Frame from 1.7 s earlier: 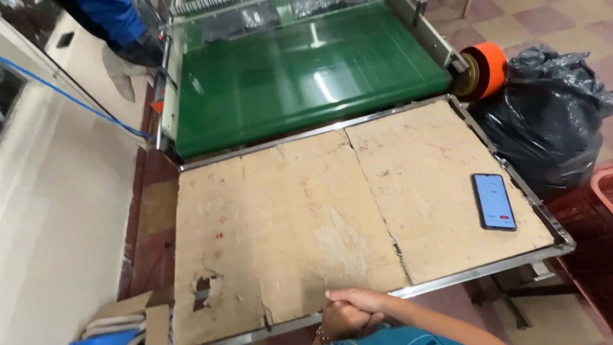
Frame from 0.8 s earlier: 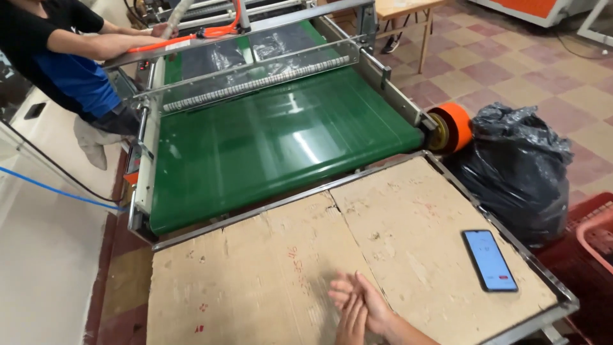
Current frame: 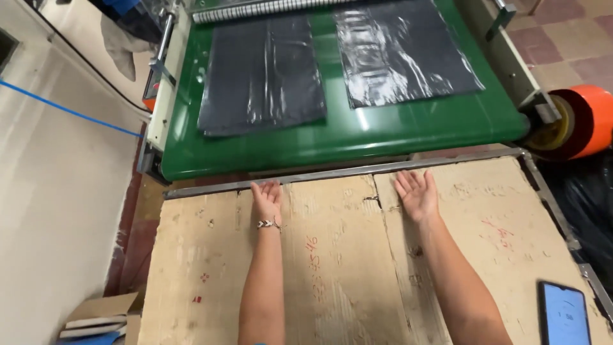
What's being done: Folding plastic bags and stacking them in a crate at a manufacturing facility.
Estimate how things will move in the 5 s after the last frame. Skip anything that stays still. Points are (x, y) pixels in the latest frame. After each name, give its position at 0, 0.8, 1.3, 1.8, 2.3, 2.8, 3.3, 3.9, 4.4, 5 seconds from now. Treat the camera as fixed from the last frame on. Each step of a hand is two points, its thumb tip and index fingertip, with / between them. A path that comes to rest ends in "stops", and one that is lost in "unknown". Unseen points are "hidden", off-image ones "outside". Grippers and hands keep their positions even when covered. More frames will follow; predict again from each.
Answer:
dark gray plastic bag: (262, 73) (224, 313) (232, 341) (258, 300) (254, 291) (262, 282) (267, 277) (255, 332) (262, 331) (264, 331)
left hand: (251, 183)/(265, 183) outside outside/(143, 317) outside outside (267, 315)/(253, 297) (275, 292)/(263, 272) (173, 274)/(209, 276) (195, 312)/(183, 303) outside
right hand: (430, 170)/(414, 172) outside outside outside/(352, 336) (345, 332)/(346, 327) (324, 239)/(342, 215) (309, 202)/(318, 173) outside outside outside

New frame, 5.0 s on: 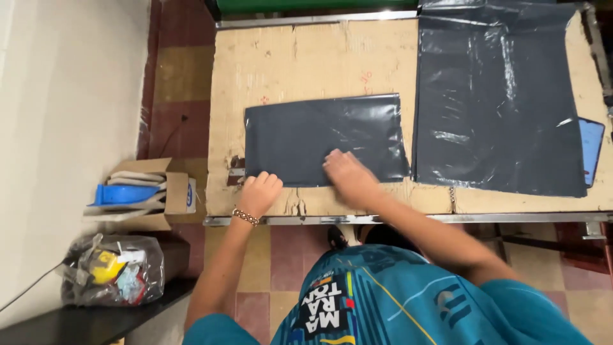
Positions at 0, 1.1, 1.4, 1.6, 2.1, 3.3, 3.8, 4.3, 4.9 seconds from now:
dark gray plastic bag: (324, 140) (304, 162) (311, 152) stops
dark gray plastic bag: (498, 81) (490, 68) (480, 74) (477, 75) (477, 62) (467, 167) (468, 130) (440, 125) (440, 118)
left hand: (283, 189)/(277, 187) (330, 145)/(321, 128) (462, 197)/(464, 163) (462, 197)/(456, 164) (474, 191)/(459, 156) (343, 210)/(343, 211) (403, 40)/(399, 40) (393, 101)/(384, 101) (474, 97)/(469, 86)
right hand: (338, 190)/(328, 163) (520, 129)/(538, 120) (539, 110)/(579, 100) (546, 104)/(572, 89) (534, 147)/(523, 133) outside outside (527, 55)/(531, 53) (510, 49)/(523, 38)

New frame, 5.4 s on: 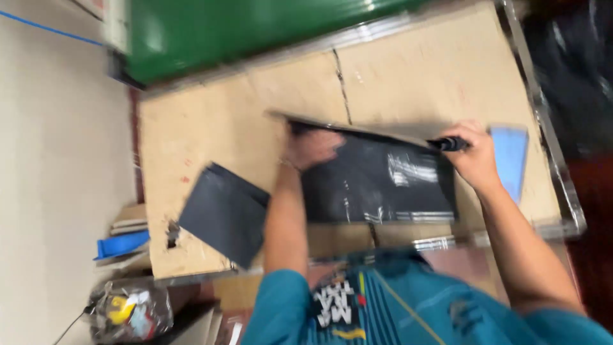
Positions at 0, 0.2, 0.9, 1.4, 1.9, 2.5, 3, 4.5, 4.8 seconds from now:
dark gray plastic bag: (226, 214) (226, 214) (226, 214) (226, 214) (226, 214) (226, 214) (221, 215) (336, 237) outside
dark gray plastic bag: (374, 174) (375, 172) (373, 177) (397, 196) (409, 187) (339, 219) (221, 210) (340, 235) outside
left hand: (303, 118)/(328, 124) (284, 132)/(300, 134) (324, 223)/(317, 228) (362, 147)/(368, 179) (371, 161)/(355, 156) (278, 243)/(253, 234) (193, 193)/(181, 191) (348, 220)/(341, 204) outside/(600, 232)
right hand: (436, 145)/(437, 135) (441, 186)/(444, 186) (348, 233)/(342, 208) (406, 237)/(398, 239) (429, 217)/(425, 223) (343, 227)/(351, 191) (241, 226)/(248, 222) (357, 242)/(363, 224) outside

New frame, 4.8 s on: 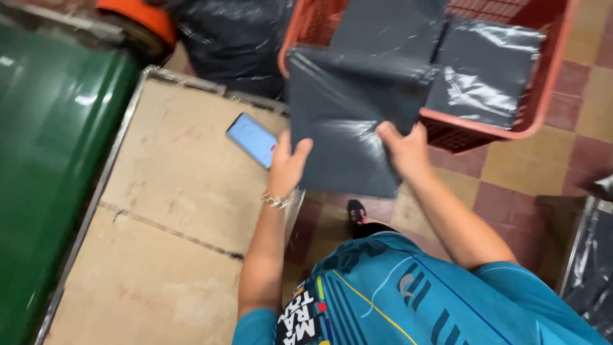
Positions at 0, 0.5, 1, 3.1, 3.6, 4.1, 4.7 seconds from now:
dark gray plastic bag: (352, 125) (499, 65) (484, 67) hidden hidden hidden hidden
dark gray plastic bag: (354, 120) (503, 57) (488, 59) hidden hidden hidden hidden
left hand: (310, 139)/(296, 128) (441, 86)/(431, 87) (496, 120)/(484, 114) unknown
right hand: (374, 122)/(389, 125) (526, 56)/(532, 46) (497, 51)/(520, 10) (214, 259)/(205, 248) (214, 259)/(206, 249) (188, 236)/(186, 231) (89, 170)/(102, 173)

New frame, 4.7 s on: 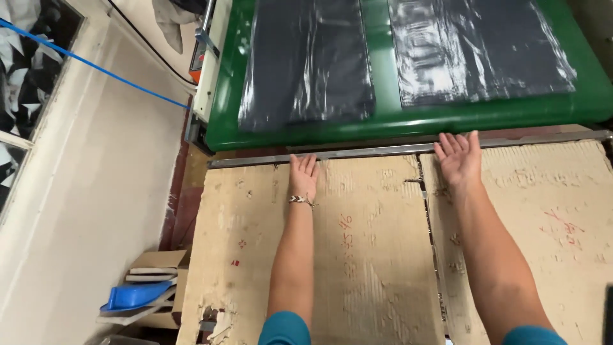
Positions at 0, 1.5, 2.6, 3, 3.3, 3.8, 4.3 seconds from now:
dark gray plastic bag: (306, 59) (303, 235) (302, 242) (299, 237) (299, 294) (297, 307) (303, 304)
left hand: (291, 154)/(302, 155) (241, 300)/(226, 295) (333, 274)/(321, 242) (263, 222)/(293, 224) (217, 243)/(252, 243) outside/(222, 314) outside
right hand: (474, 131)/(457, 134) (369, 245)/(384, 234) (349, 183)/(373, 178) (339, 189)/(340, 183) (368, 299)/(376, 293) (389, 342)/(375, 320) (389, 344)/(379, 344)

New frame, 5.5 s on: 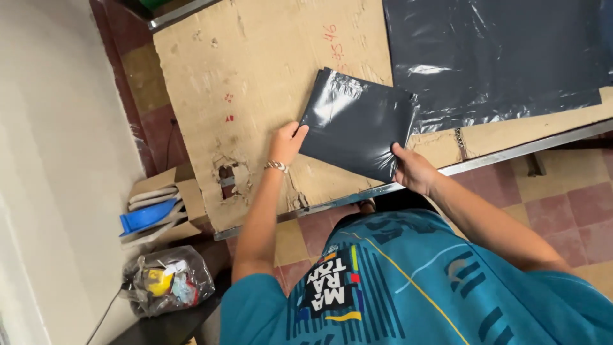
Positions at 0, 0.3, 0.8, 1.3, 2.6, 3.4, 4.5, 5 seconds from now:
dark gray plastic bag: (358, 125) (336, 131) (285, 148) stops
dark gray plastic bag: (498, 56) (498, 56) (467, 10) outside (516, 153) (433, 44) (436, 94) (442, 94)
left hand: (307, 127)/(298, 139) (286, 128)/(281, 128) (406, 113)/(392, 88) (459, 116)/(432, 85) (556, 301)/(521, 275) (368, 93)/(352, 90) (344, 70)/(358, 63) (362, 130)/(370, 110)
right hand: (393, 143)/(384, 148) (407, 144)/(397, 148) (550, 12)/outside outside outside outside (541, 84)/(539, 68) (541, 115)/(536, 90)

